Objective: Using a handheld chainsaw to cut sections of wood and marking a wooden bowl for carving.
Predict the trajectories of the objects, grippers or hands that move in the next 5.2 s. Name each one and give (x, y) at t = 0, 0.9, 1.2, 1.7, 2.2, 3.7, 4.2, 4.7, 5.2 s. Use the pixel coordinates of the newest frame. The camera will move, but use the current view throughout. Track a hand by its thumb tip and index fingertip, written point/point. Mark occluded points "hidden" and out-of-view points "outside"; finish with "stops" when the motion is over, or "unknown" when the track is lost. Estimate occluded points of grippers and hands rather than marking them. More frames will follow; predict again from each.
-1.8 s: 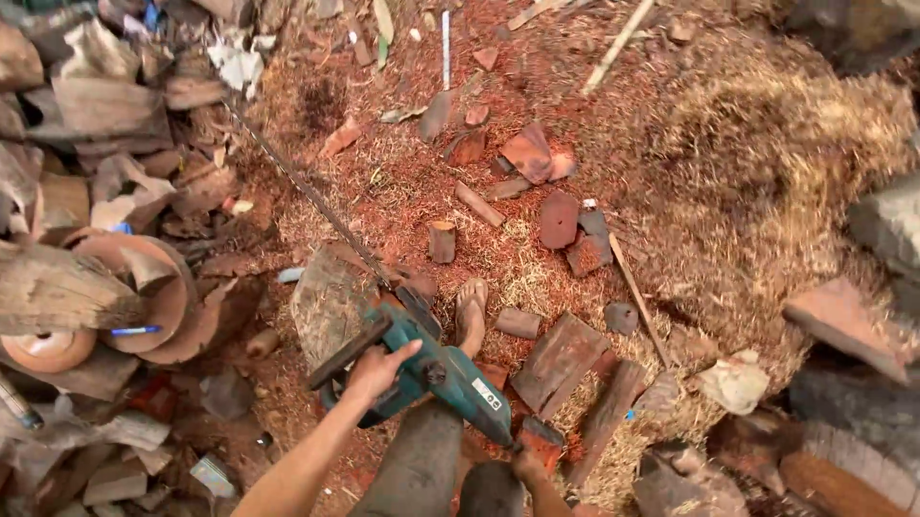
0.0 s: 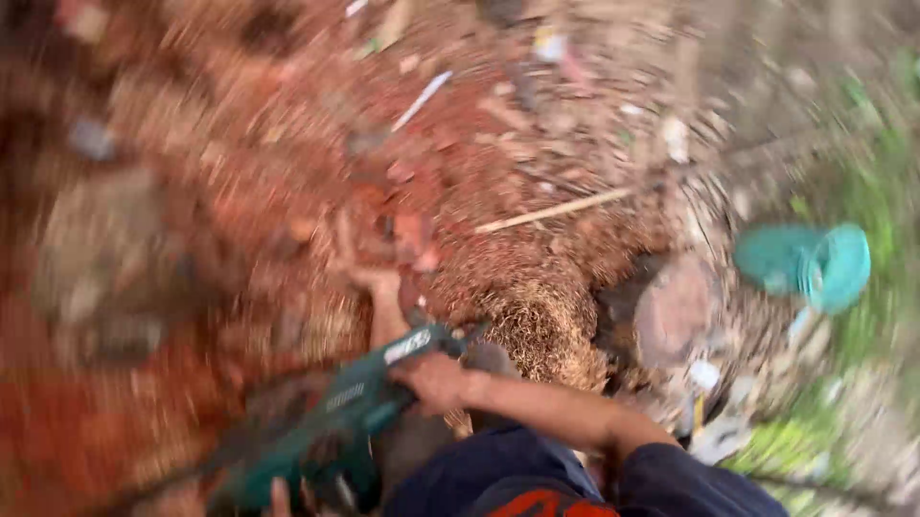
teal electric chainsaw: (309, 438) (342, 293) (379, 211) (373, 218) (300, 269) (308, 272) (310, 272) (305, 272) (301, 270)
left hand: (316, 473)/(323, 488) (330, 289)/(318, 309) (377, 204)/(372, 231) (371, 205)/(381, 233) (286, 261)/(318, 293) (287, 269)/(277, 289) (290, 272)/(299, 296) (284, 272)/(309, 298) (291, 270)/(316, 299)
right hand: (419, 413)/(394, 380) (447, 267)/(436, 250) (486, 198)/(471, 187) (477, 199)/(463, 188) (391, 247)/(379, 238) (393, 261)/(391, 246) (384, 263)/(377, 247) stops

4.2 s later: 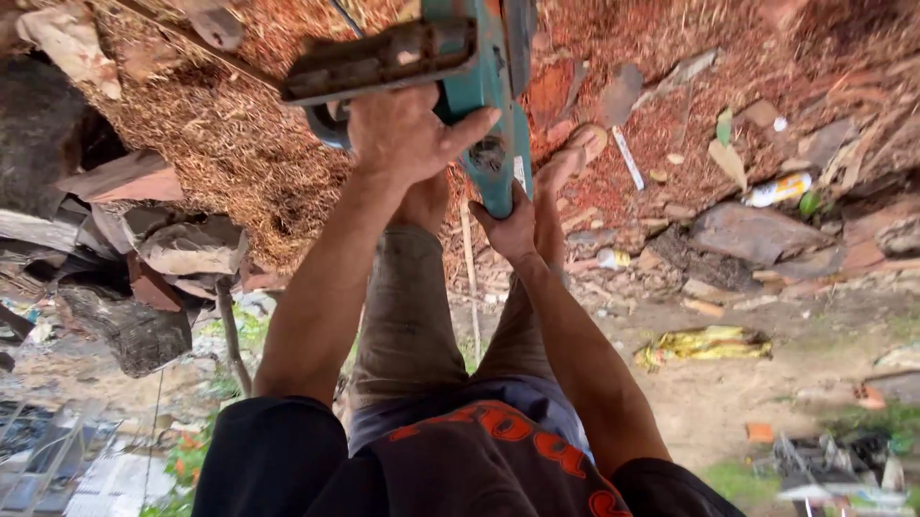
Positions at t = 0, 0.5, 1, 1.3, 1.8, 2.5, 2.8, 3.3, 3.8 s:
teal electric chainsaw: (477, 86) (479, 68) (483, 59) (484, 60) (484, 50) stops
left hand: (493, 120)/(441, 87) (494, 103)/(437, 111) (494, 108)/(433, 117) (494, 105)/(433, 117) (495, 98)/(431, 112) (498, 99)/(433, 114) (497, 98)/(436, 112) (494, 92)/(435, 109) (498, 91)/(439, 99)
right hand: (471, 205)/(493, 182) (472, 199)/(491, 179) (472, 199)/(488, 185) (477, 199)/(498, 176) (476, 196)/(536, 161) (476, 196)/(512, 166) (476, 194)/(506, 166) (472, 194)/(499, 171) (471, 192)/(499, 170)

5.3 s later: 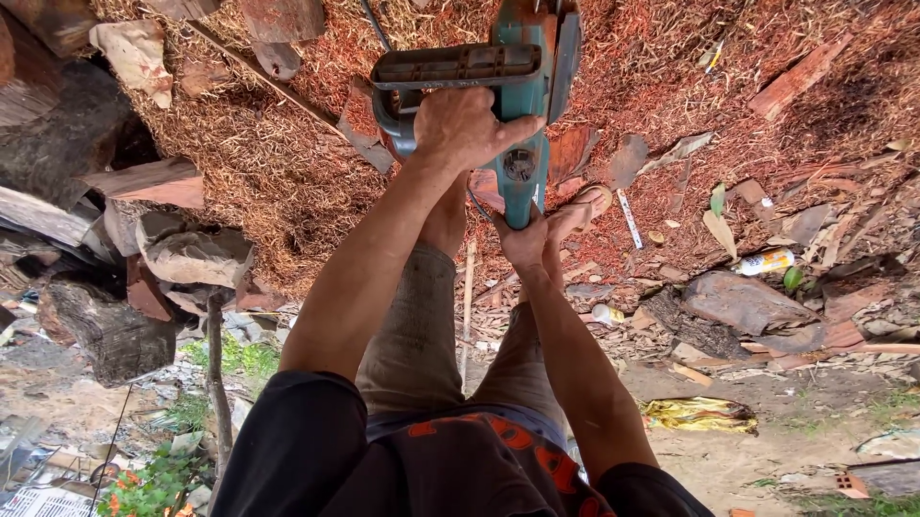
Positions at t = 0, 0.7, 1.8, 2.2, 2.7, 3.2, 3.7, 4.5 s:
teal electric chainsaw: (523, 93) (438, 140) (350, 58) (360, 61) (334, 68) stops
left hand: (539, 129)/(485, 129) (437, 156)/(409, 146) (336, 72)/(323, 80) (362, 82)/(361, 105) outside outside (542, 81)/(537, 103) (460, 284)/(433, 246)
right hand: (494, 217)/(519, 197) (469, 246)/(497, 209) (515, 250)/(527, 235) (549, 256)/(558, 246) (569, 293)/(587, 290) (591, 294)/(604, 291) (596, 298)/(607, 293) (504, 327)/(515, 324)

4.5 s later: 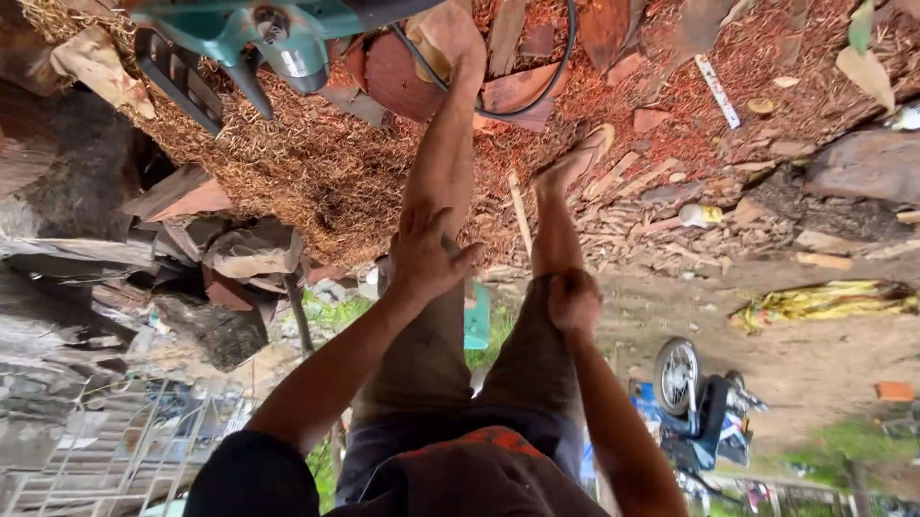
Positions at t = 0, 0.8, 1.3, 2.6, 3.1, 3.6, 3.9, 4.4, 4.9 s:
left hand: (483, 246)/(446, 205) (496, 239)/(466, 212) (480, 198)/(455, 177) (523, 228)/(514, 213) (620, 261)/(617, 286) (597, 200)/(615, 223) (757, 49)/(597, 84) (619, 164)/(542, 143) (643, 182)/(563, 161)
right hand: (557, 271)/(570, 265) (597, 268)/(605, 259) (582, 281)/(591, 267) unknown

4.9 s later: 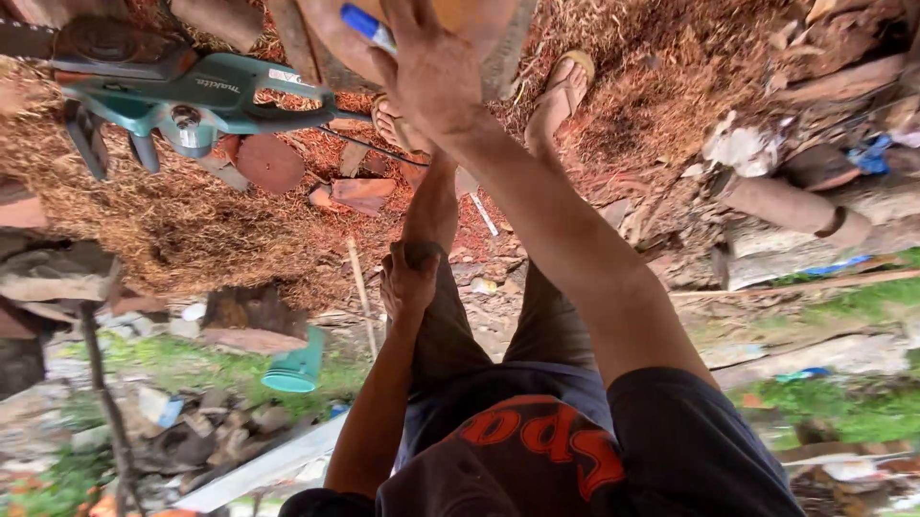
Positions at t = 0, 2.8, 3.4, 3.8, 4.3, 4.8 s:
round wooden disc with center hole: (410, 22) (447, 68) (452, 59) (477, 25) (442, 41) (451, 40)
blue marker pen: (374, 32) (599, 25) (604, 17) (612, 4) outside outside
left hand: (440, 261)/(399, 241) (364, 1)/outside outside outside (396, 28)/outside outside
right hand: (377, 53)/outside outside outside outside outside outside

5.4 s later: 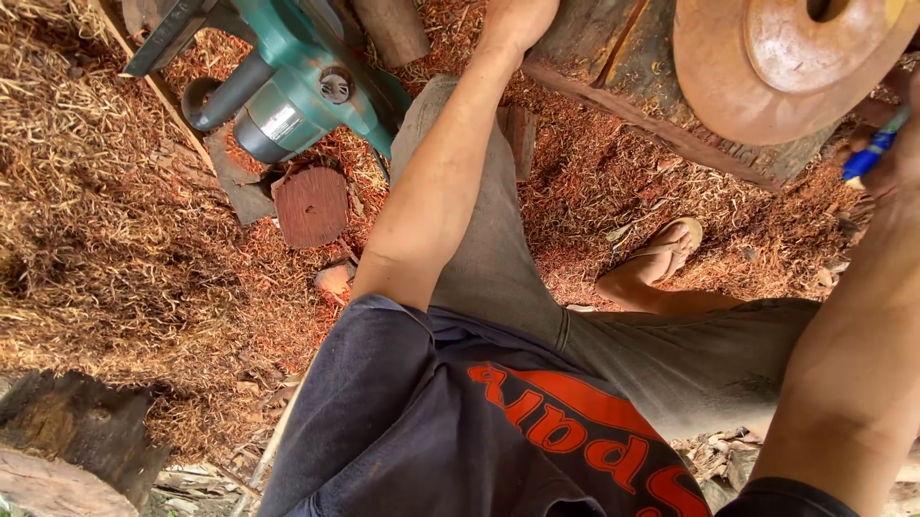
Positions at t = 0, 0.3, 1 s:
blue marker pen: (881, 141) (840, 143) (682, 152)
left hand: outside outside (652, 146)/(610, 154)
right hand: outside/(882, 84) outside (703, 171)/(742, 150)

